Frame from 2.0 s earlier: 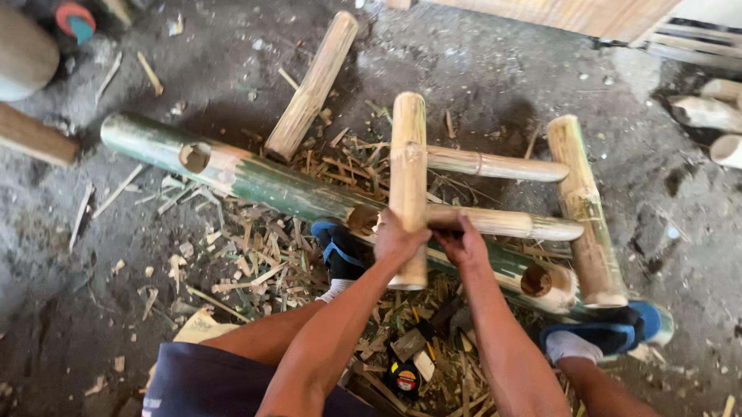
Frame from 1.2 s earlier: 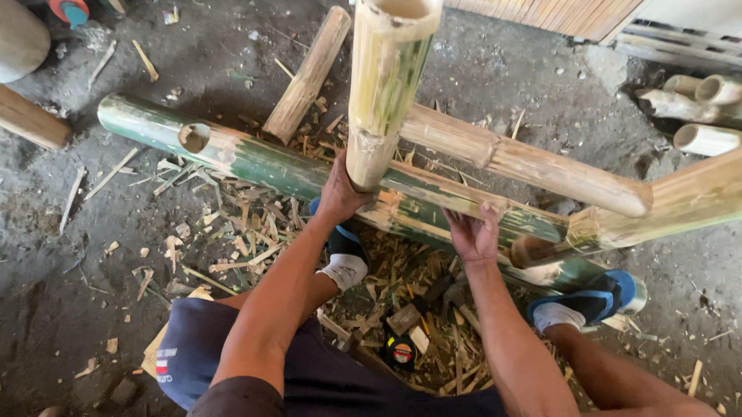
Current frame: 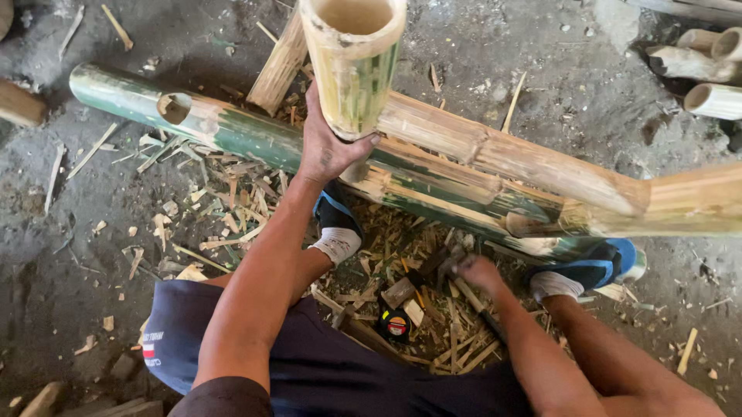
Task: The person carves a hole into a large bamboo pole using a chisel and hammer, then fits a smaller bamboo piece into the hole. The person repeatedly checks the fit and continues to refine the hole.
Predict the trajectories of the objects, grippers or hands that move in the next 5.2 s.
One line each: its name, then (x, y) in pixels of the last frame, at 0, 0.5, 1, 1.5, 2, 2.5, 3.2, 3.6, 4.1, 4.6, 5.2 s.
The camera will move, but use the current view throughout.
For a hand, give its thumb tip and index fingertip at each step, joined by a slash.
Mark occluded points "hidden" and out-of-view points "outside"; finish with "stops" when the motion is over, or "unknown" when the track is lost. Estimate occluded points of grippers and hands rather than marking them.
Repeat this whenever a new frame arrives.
ladder-shaped bamboo frame: (487, 168) (484, 174) (486, 178) (483, 176) (504, 172) (487, 159) (491, 154) (490, 154) (485, 159) (495, 163) (515, 170)
claw hammer: (466, 290) (460, 272) (476, 101) outside (567, 97) (486, 289) (472, 280) (520, 290) (546, 301) outside (586, 314)
left hand: (377, 140)/(325, 71) (394, 124)/(326, 42) (396, 121)/(335, 32) (389, 118)/(331, 31) (479, 204)/(498, 180) (571, 171)/(609, 144) (583, 170)/(603, 155) (580, 170)/(608, 154) (571, 176)/(607, 156) (589, 175)/(610, 162) (573, 176)/(591, 148)
right hand: (452, 269)/(461, 267) (447, 275)/(448, 254) (481, 130)/(500, 108) (456, 74)/(471, 71) (540, 126)/(566, 120) (476, 278)/(482, 265) (464, 257)/(472, 253) (517, 282)/(521, 280) (541, 286)/(545, 287) outside (576, 312)/(581, 278)

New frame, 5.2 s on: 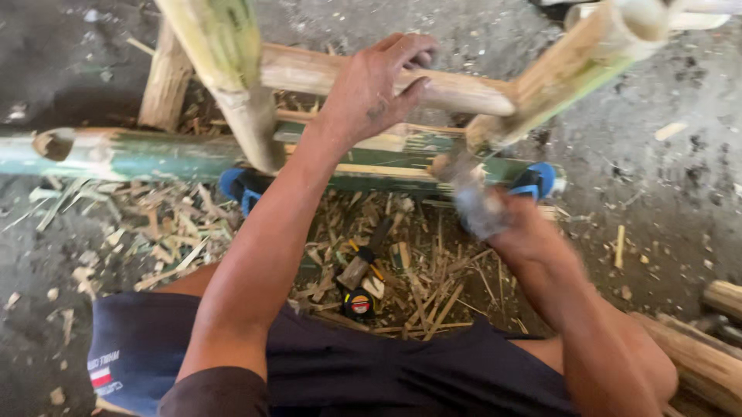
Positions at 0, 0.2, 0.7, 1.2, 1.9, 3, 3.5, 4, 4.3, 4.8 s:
ladder-shaped bamboo frame: (383, 104) (370, 101) (370, 101) (371, 94) (378, 106) (379, 113) (381, 107) (378, 108) (377, 106) (385, 109)
claw hammer: (493, 218) (419, 231) (413, 221) stops
yellow pencil: (369, 262) (369, 262) hidden hidden (263, 192) (267, 188) (279, 177) (294, 167) (292, 167) (295, 177)
left hand: (428, 93)/(434, 62) (374, 166)/(374, 147) (243, 154)/(239, 148) (274, 84)/outside (269, 121)/(222, 34) (268, 125)/(225, 45) (268, 122)/(223, 47) (266, 121)/(218, 46) stops
right hand: (482, 217)/(479, 188) (418, 242)/(421, 221) (360, 246)/(365, 246) (321, 223)/(326, 211) (264, 193)/(259, 180) (261, 187)/(264, 185) (276, 180)/(283, 184) (291, 170)/(295, 174) (294, 166)/(299, 168) (300, 178)/(303, 186)

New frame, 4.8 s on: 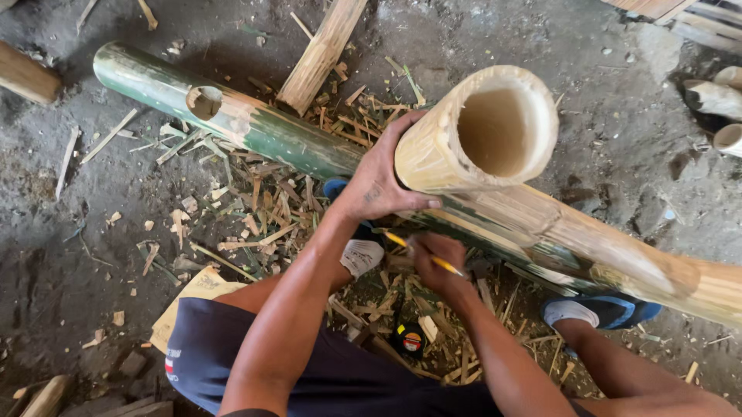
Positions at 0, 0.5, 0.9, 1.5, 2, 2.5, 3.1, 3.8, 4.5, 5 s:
ladder-shaped bamboo frame: (551, 229) (599, 287) (511, 280) (463, 270) (459, 271) (475, 273) (488, 272) (491, 273) (608, 268) (537, 214)
yellow pencil: (424, 254) (562, 193) (416, 162) (380, 169) (368, 160) (393, 177) (409, 175) (420, 183) (480, 185) (555, 187)
left hand: (437, 207)/(419, 112) (421, 300)/(461, 157) (367, 363)/(426, 267) (361, 368)/(422, 294) (363, 377)/(421, 295) (371, 373)/(420, 296) (371, 378)/(425, 286) (357, 372)/(415, 278) (503, 254)/(466, 123) (384, 149)/(348, 34)
right hand: (418, 242)/(416, 250) (571, 171)/(540, 180) (407, 164)/(404, 156) (375, 172)/(375, 172) (365, 168)/(371, 170) (383, 177)/(391, 179) (399, 177)/(404, 182) (408, 182)/(414, 188) (489, 218)/(499, 193) (512, 223)/(549, 181)

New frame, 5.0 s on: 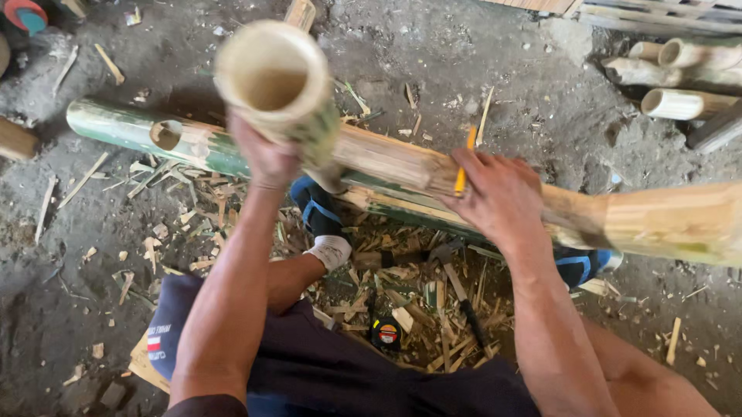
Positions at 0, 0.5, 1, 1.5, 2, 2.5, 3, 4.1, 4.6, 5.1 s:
ladder-shaped bamboo frame: (452, 185) (463, 123) (463, 115) (444, 96) stops
claw hammer: (457, 285) (457, 285) (457, 285) (457, 285) (457, 285) (457, 285) (466, 292) (455, 241) (411, 217) (403, 212)
yellow pencil: (465, 162) (480, 107) (455, 157) (411, 192) (456, 216) (422, 283) stops
wooden-handled chisel: (388, 259) (388, 259) (388, 259) (388, 259) (388, 259) (395, 277) (395, 273) (398, 191) (367, 178) (362, 163)
long green bamboo pole with holes: (330, 180) (330, 180) (330, 180) (351, 193) (386, 217) (393, 213) stops
left hand: (293, 136)/(260, 60) (379, 88)/(334, 14) (380, 140)/(346, 109) (340, 200)/(344, 175) (378, 212)/(382, 196) (382, 278)/(390, 270) (377, 279)/(378, 272) (376, 152)/(376, 151) (369, 158)/(364, 150) (365, 146)/(359, 136)
right hand: (433, 196)/(454, 156) (449, 141)/(466, 104) (443, 170)/(448, 160) (403, 232)/(405, 191) (447, 255)/(448, 214) (444, 314)/(425, 296) (469, 310)/(476, 296) (432, 248)/(432, 251) (400, 230)/(405, 235) (397, 226)/(400, 229)

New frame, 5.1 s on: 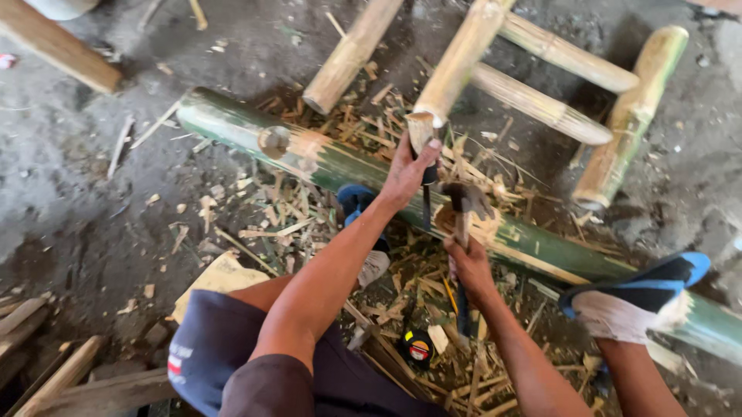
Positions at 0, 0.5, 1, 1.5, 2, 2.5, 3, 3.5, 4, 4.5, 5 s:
claw hammer: (461, 237) (527, 288) (526, 306) (516, 263) (561, 210) (520, 206) (526, 202) (511, 224) (545, 204) (530, 190) (532, 187)
wooden-handled chisel: (425, 168) (520, 231) (537, 234) (469, 181) (476, 188) (467, 193) (469, 194) (454, 224) (465, 191) (455, 193) (453, 206)
left hand: (433, 146)/(428, 129) (557, 230)/(556, 207) (570, 253)/(572, 216) (499, 179)/(490, 148) (500, 194)/(497, 164) (493, 199)/(490, 168) (496, 201)/(491, 167) (477, 228)/(476, 205) (494, 201)/(482, 168) (482, 200)/(470, 174) (467, 196)/(465, 185)
right hand: (448, 243)/(450, 246) (500, 283)/(498, 284) (503, 298)/(503, 300) (504, 267)/(509, 258) (545, 222)/(556, 213) (514, 231)/(527, 213) (518, 234)/(530, 221) (504, 246)/(519, 223) (537, 229)/(552, 213) (520, 223)/(537, 207) (525, 219)/(539, 201)

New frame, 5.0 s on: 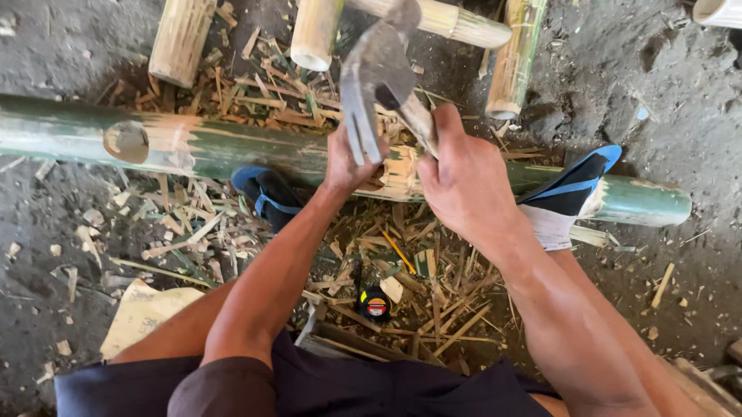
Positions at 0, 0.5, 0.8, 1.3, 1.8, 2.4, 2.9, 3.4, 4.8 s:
claw hammer: (420, 122) (395, 138) (418, 108) (409, 137) (418, 127) (365, 134) (370, 153) (415, 141) (402, 141)
wooden-handled chisel: (359, 151) (357, 150) (345, 143) (367, 156) (342, 135) (339, 150) (345, 163) (335, 139) (372, 164)
left hand: (371, 134)/(369, 120) (382, 137)/(367, 115) (375, 138)/(359, 120) (399, 151)/(379, 131) (374, 126)/(349, 102) (368, 137)/(350, 118) (378, 145)/(363, 126) (357, 126)/(330, 109) (403, 167)/(371, 148)
right hand: (429, 155)/(438, 130) (412, 171)/(418, 142) (426, 139)/(439, 112) (424, 170)/(433, 144) (429, 159)/(440, 136) (391, 159)/(396, 140) (392, 175)/(392, 142) (429, 175)/(439, 153) (415, 176)/(425, 156)

